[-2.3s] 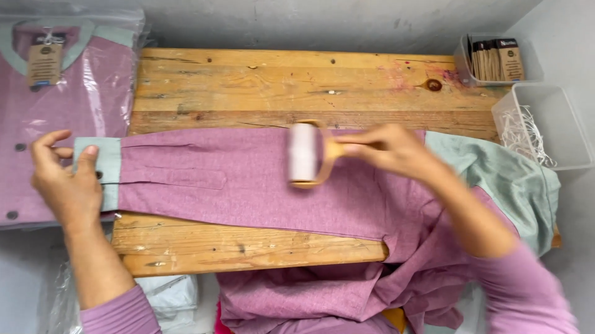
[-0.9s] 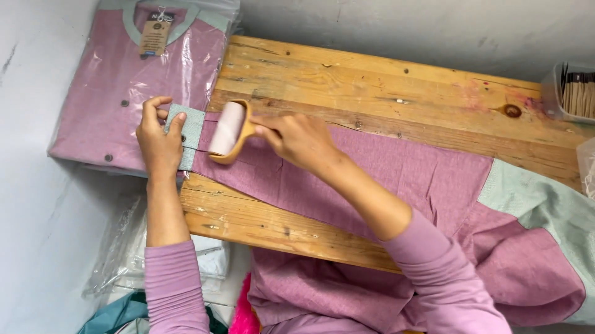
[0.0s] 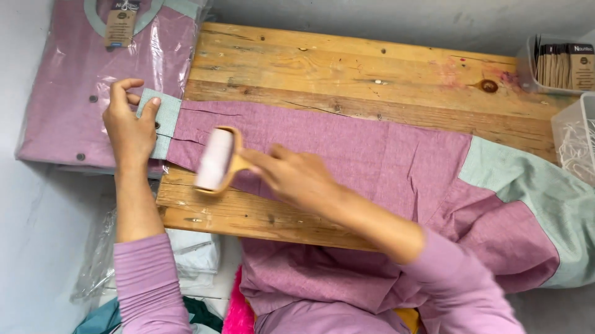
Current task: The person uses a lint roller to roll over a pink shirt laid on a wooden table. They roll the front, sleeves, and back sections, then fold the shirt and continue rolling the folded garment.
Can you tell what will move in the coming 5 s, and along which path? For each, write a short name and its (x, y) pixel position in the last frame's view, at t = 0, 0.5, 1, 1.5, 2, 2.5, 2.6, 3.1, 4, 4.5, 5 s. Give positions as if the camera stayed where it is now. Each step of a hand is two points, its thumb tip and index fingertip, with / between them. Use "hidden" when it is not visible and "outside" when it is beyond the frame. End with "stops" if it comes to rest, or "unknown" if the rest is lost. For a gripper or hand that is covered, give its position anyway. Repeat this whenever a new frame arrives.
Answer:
lint roller with yellow handle: (229, 162) (447, 216) (312, 173) (374, 146) (385, 141) (323, 130) (272, 115) (430, 142) (395, 179) (441, 190) (307, 144)
loose pink shirt with grey-green yoke: (390, 195) (396, 204) (396, 221) (399, 204) (395, 201) (391, 200) (382, 206) (395, 195) (399, 212) (385, 208) (375, 214)
left hand: (155, 102)/(141, 85) (159, 107)/(144, 90) (157, 107)/(143, 91) (158, 108)/(145, 93) (159, 110)/(145, 94) (155, 108)/(142, 92) (155, 107)/(142, 92) (145, 105)/(128, 87) (151, 109)/(136, 94) (148, 107)/(133, 90) (146, 109)/(131, 91)
right hand: (258, 172)/(246, 154) (486, 231)/(464, 206) (352, 177)/(328, 163) (406, 152)/(389, 137) (422, 148)/(407, 130) (350, 137)/(337, 121) (297, 120)/(287, 107) (465, 147)/(451, 135) (430, 190)/(414, 170) (476, 201)/(458, 184) (340, 157)/(327, 142)

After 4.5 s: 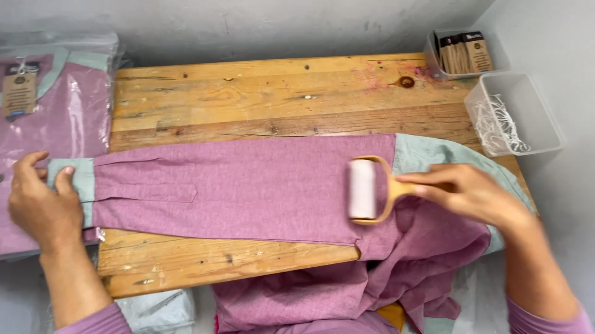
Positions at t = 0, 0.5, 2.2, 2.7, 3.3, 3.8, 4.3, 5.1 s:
lint roller with yellow handle: (379, 189) (242, 175) (492, 61) stops
loose pink shirt with grey-green yoke: (346, 212) (339, 219) (175, 252) (204, 321) (298, 161) (303, 183) (290, 199) (299, 195)
right hand: (410, 193)/(393, 180) (277, 181)/(262, 168) (326, 272)/(323, 237) (408, 272)/(393, 260) (502, 47)/(503, 42) (399, 258)/(389, 236) (476, 254)/(483, 253) (405, 177)/(415, 146)

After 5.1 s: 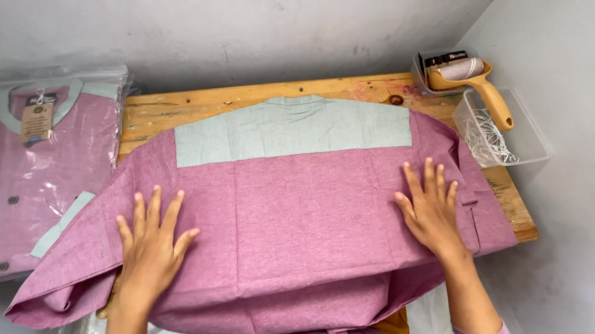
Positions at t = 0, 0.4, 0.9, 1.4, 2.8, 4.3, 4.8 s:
lint roller with yellow handle: (472, 80) (472, 80) (471, 74) (202, 120) (352, 102) (290, 122) (311, 106)
loose pink shirt with grey-green yoke: (297, 213) (299, 205) (309, 198) (303, 200) (299, 206) (300, 205) (303, 202)
left hand: (195, 231)/(179, 193) (196, 186)/(177, 158) (160, 129)/(148, 124) (171, 119)/(161, 118) (174, 119)/(162, 125) (155, 111)/(153, 125) (171, 121)/(157, 124)
right hand: (397, 193)/(406, 163) (392, 170)/(401, 142) (479, 90)/(493, 78) (219, 116)/(218, 112) (367, 97)/(371, 93) (306, 113)/(305, 115) (329, 103)/(330, 103)

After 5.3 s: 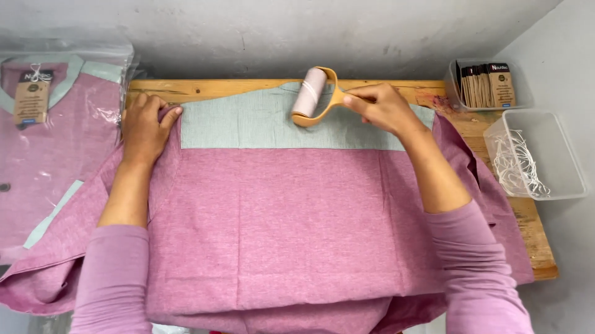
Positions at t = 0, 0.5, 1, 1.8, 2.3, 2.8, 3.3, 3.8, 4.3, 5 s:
lint roller with yellow handle: (323, 96) (365, 154) (267, 183) (227, 224) (182, 263) (397, 245) (390, 185) (437, 257) (401, 136) (456, 214)
loose pink shirt with grey-green yoke: (307, 204) (305, 208) (299, 216) (292, 220) (294, 214) (298, 214) (306, 212) (300, 210) (301, 215) (306, 213)
left hand: (180, 109)/(165, 114) (169, 122)/(160, 89) (139, 149)/(139, 130) (121, 147)/(126, 130) (97, 153)/(131, 131) (110, 160)/(138, 136) (115, 159)/(141, 136) (114, 161)/(138, 138) (120, 158)/(138, 138) (121, 158)/(138, 138)
right hand: (350, 100)/(345, 103) (401, 159)/(390, 143) (290, 185)/(274, 172) (261, 234)/(243, 220) (217, 277)/(199, 257) (435, 259)/(412, 236) (409, 219)/(398, 193) (464, 296)/(450, 264) (415, 164)/(411, 141) (476, 246)/(471, 224)

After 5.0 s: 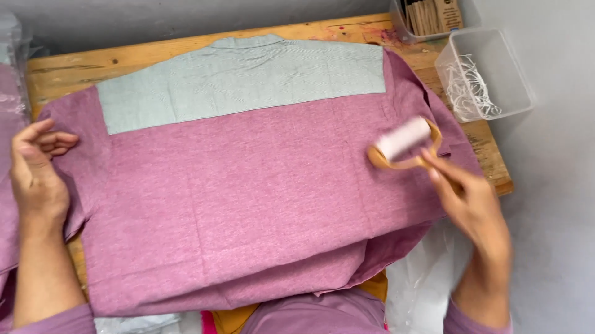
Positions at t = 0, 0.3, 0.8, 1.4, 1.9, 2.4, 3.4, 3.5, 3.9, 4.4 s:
lint roller with yellow handle: (410, 148) (306, 116) (351, 122) (374, 96) (336, 79) (279, 223) (211, 177) (136, 179) (161, 166) (124, 95)
loose pink shirt with grey-green yoke: (260, 176) (263, 180) (258, 173) (255, 169) (255, 172) (249, 182) (247, 189) (249, 191) (245, 185) (241, 174)
left hand: (23, 148)/(48, 126) (27, 144)/(52, 123) (27, 145)/(52, 124) (35, 145)/(56, 117) (41, 141)/(53, 115) (4, 333)/(0, 329) (107, 307)/(94, 323) stops
right hand: (432, 176)/(426, 155) (339, 132)/(326, 113) (382, 134)/(366, 125) (406, 100)/(389, 94) (363, 81)/(354, 74) (324, 236)/(296, 215) (247, 187)/(224, 171) (176, 184)/(153, 169) (202, 169)/(176, 157) (163, 105)/(143, 90)

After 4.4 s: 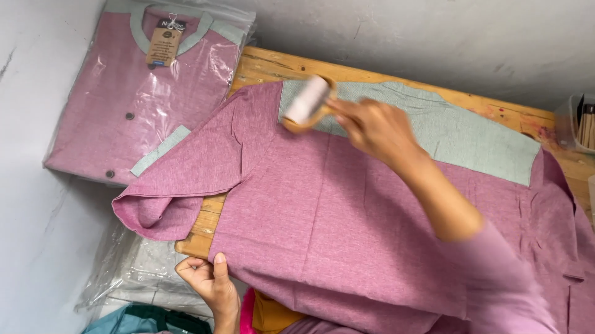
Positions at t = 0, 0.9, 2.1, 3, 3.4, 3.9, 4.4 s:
lint roller with yellow handle: (316, 103) (338, 74) (525, 192) (495, 263) (461, 304) (268, 243) outside
loose pink shirt with grey-green yoke: (381, 204) (380, 211) (390, 213) (383, 213) (379, 211) (384, 216) (374, 210)
left hand: (216, 258)/(200, 267) (214, 259)/(199, 267) (221, 261)/(205, 265) (214, 262)/(200, 268) (213, 264)/(202, 266) (213, 264)/(202, 269) (217, 266)/(218, 268)
right hand: (342, 122)/(330, 104) (363, 83)/(348, 77) (542, 231)/(546, 205) (543, 297)/(522, 270) outside/(482, 311) (295, 262)/(278, 243) outside

